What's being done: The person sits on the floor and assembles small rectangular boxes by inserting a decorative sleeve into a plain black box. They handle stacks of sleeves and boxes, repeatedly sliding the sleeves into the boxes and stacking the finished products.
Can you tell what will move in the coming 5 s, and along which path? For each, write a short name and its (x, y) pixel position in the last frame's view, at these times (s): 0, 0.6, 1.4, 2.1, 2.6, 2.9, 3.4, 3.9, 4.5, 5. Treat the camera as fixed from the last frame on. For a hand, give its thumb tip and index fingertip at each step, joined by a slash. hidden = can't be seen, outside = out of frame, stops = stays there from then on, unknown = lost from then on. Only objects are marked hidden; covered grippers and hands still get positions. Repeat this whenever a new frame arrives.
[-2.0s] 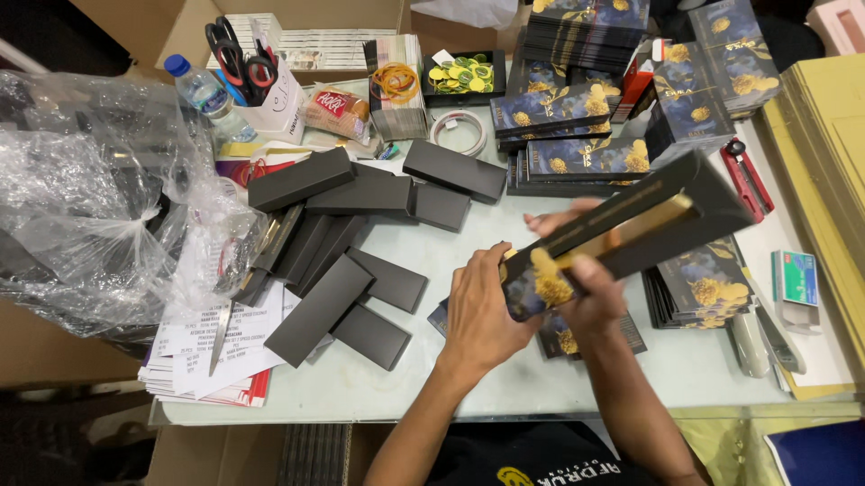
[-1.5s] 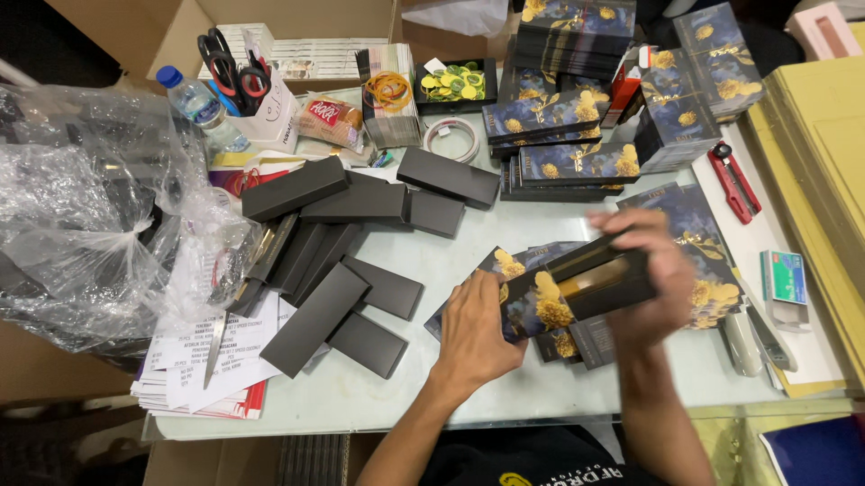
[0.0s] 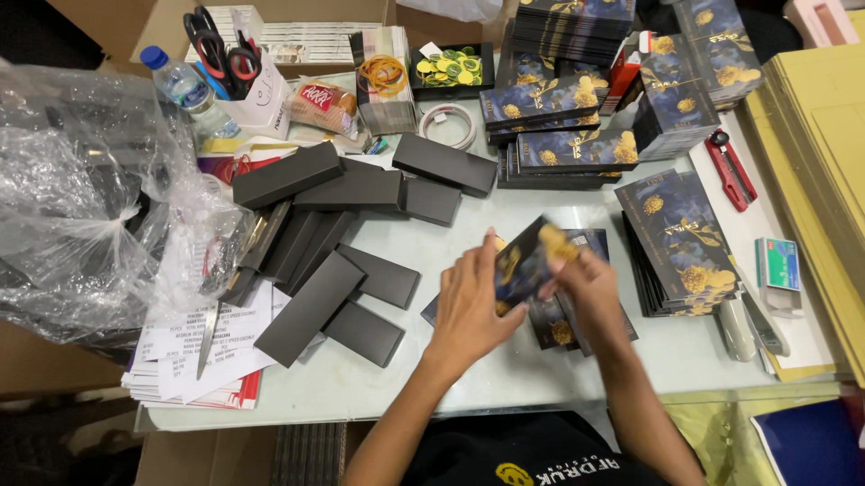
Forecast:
blue and gold floral sleeve: (530, 263) (576, 140) stops
box in blue floral sleeve: (439, 305) (482, 280) (479, 278) (451, 302) (451, 302) (451, 302) (451, 302) (451, 302) (452, 301) (476, 265)
blue and gold floral sleeve: (595, 290) (589, 271) (584, 277) (511, 303) (538, 251) (558, 262) (489, 300) (416, 299) (341, 326) (318, 339)
left hand: (521, 306)/(487, 229) (479, 335)/(463, 287) (496, 328)/(488, 294) (525, 319)/(547, 262) (524, 298)/(515, 243) (521, 288)/(508, 248) (479, 256)/(486, 268) (426, 244)/(422, 231) (366, 306)/(368, 296) (341, 314)/(348, 303)
right hand: (556, 258)/(553, 254) (565, 268)/(597, 228) (562, 328)/(600, 265) (566, 293)/(538, 282) (509, 344)/(531, 275) (510, 336)/(518, 280) (523, 318)/(519, 310) (512, 324)/(507, 313) (501, 300)/(464, 260) (530, 256)/(493, 218)

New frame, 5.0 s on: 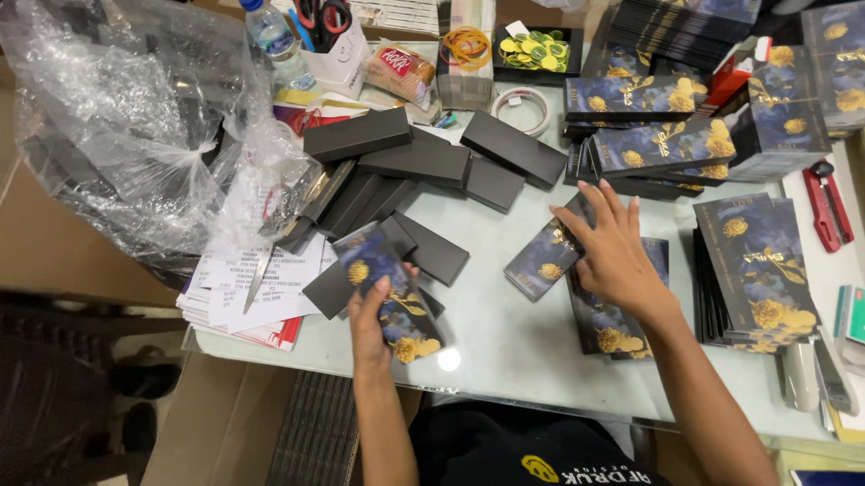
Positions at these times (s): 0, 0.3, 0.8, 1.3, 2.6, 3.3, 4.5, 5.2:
box in blue floral sleeve: (556, 250) (571, 229) stops
blue and gold floral sleeve: (388, 293) (361, 305) (375, 302) (464, 274) hidden hidden (474, 340) (474, 340)
black window box: (430, 248) (430, 248) (553, 206) (539, 270) (512, 302) (477, 307) (481, 274) (454, 252)
left hand: (388, 278)/(395, 270) (360, 290)/(359, 290) (377, 278)/(375, 280) (489, 277)/(487, 252) (443, 257)/(489, 213) (414, 269)/(477, 252) (456, 238)/(537, 249) (436, 263)/(470, 231)
right hand: (584, 258)/(554, 212) (449, 279)/(447, 225) (613, 220)/(577, 220) (576, 295)/(526, 277) (517, 309)/(530, 266) (463, 374)/(469, 292) (523, 261)/(520, 240) (476, 284)/(473, 261)

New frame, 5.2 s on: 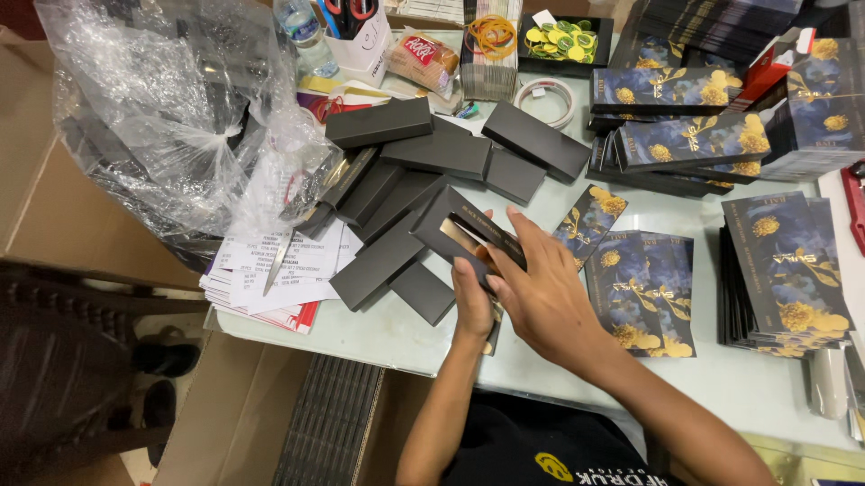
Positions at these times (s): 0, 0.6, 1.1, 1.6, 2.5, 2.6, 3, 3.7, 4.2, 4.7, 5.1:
blue and gold floral sleeve: (493, 332) (493, 332) (493, 332) (493, 332) (493, 332) (506, 273) (494, 277) (471, 234) stops
black window box: (473, 242) (513, 253) (510, 284) (526, 295) (535, 324) (555, 297) (594, 269) (536, 330) (520, 338) (516, 360) (520, 371)
left hand: (454, 253)/(489, 222) (537, 267)/(541, 249) (519, 290)/(523, 277) (541, 307)/(545, 291) (514, 307)/(534, 308) (495, 312)/(497, 297) (506, 329)/(491, 285) (500, 327)/(488, 287) (496, 341)/(489, 310) (496, 353)/(489, 323) (500, 360)/(497, 326)
right hand: (494, 275)/(491, 252) (530, 284)/(514, 257) (527, 303)/(521, 291) (547, 317)/(528, 295) (557, 295)/(560, 255) (587, 279)/(599, 241) (645, 284)/(668, 260) (553, 334)/(566, 308) (505, 332)/(511, 330) (504, 352)/(508, 345) (508, 360)/(520, 360)

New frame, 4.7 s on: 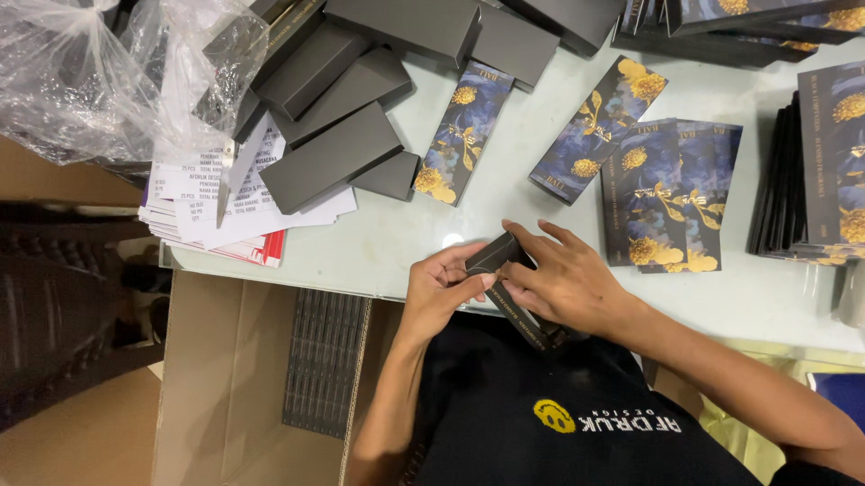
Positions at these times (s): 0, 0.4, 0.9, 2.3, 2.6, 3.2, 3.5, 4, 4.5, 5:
black window box: (519, 289) (523, 302) (527, 310) (554, 319) (557, 322) (557, 323) (554, 300) (540, 261) (539, 279) (534, 262)
left hand: (496, 281)/(487, 245) (501, 293)/(496, 251) (502, 301)/(504, 274) (581, 257)/(580, 280) (587, 253)/(574, 281) (588, 253)/(566, 279) (562, 235)/(553, 254) (508, 227)/(513, 234) (503, 251)/(505, 226) (524, 254)/(520, 243)
right hand: (505, 283)/(510, 273) (510, 290)/(523, 288) (513, 292)/(525, 291) (564, 349)/(562, 281) (567, 332)/(570, 283) (565, 299)/(584, 291) (558, 284)/(573, 263) (549, 269)/(555, 274) (533, 276)/(547, 273) (562, 259)/(569, 245)

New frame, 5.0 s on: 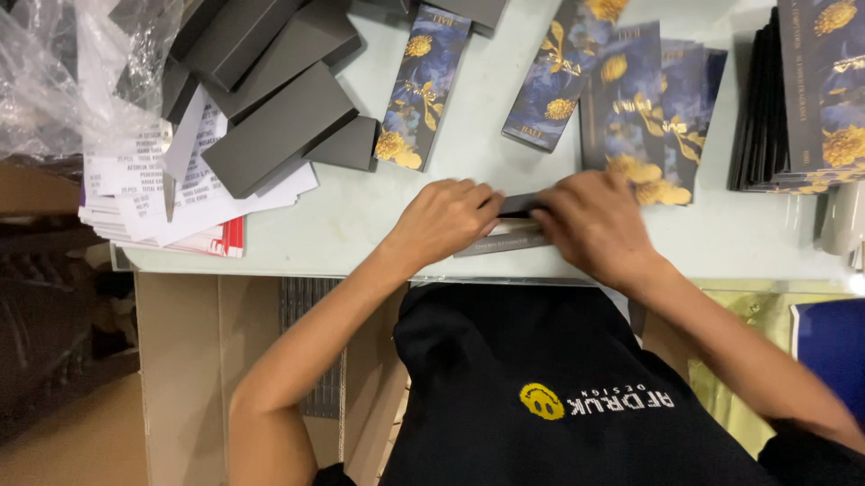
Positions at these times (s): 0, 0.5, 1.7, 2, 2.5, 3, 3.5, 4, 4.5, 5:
left hand: (499, 215)/(494, 204) (537, 196)/(543, 182) (466, 200)/(473, 181) (459, 192)/(459, 162) (488, 213)/(482, 182) (474, 240)/(482, 167) (487, 240)/(488, 164) (498, 234)/(491, 166) (473, 203)/(489, 171) (469, 203)/(483, 174)
right hand: (539, 216)/(544, 201) (551, 210)/(580, 166) (511, 216)/(521, 205) (492, 193)/(494, 183) (493, 189)/(494, 179) (491, 192)/(493, 183) (508, 202)/(518, 212) (502, 212)/(511, 217) (492, 257)/(494, 224) (494, 268)/(470, 212)

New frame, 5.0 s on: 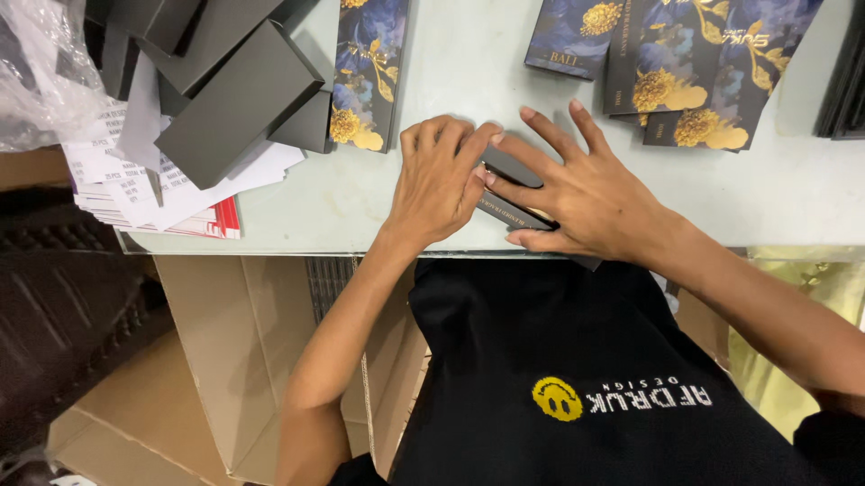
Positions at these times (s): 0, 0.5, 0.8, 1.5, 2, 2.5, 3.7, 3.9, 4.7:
black window box: (535, 200) (534, 172) (547, 168) (562, 176) (552, 168) (561, 164) (447, 181) (445, 172) (458, 176)
left hand: (481, 169)/(497, 132) (463, 164)/(460, 131) (524, 209)/(523, 172) (520, 224)/(513, 159) (483, 203)/(502, 149) (584, 266)/(530, 163) (455, 201)/(428, 137) (460, 192)/(432, 127) (395, 120)/(505, 109)
right hand: (511, 242)/(483, 178) (544, 220)/(536, 145) (600, 186)/(599, 130) (636, 177)/(628, 126) (595, 208)/(619, 178) (570, 166)/(596, 104) (485, 247)/(475, 173) (476, 238)/(477, 159) (498, 248)/(483, 188)

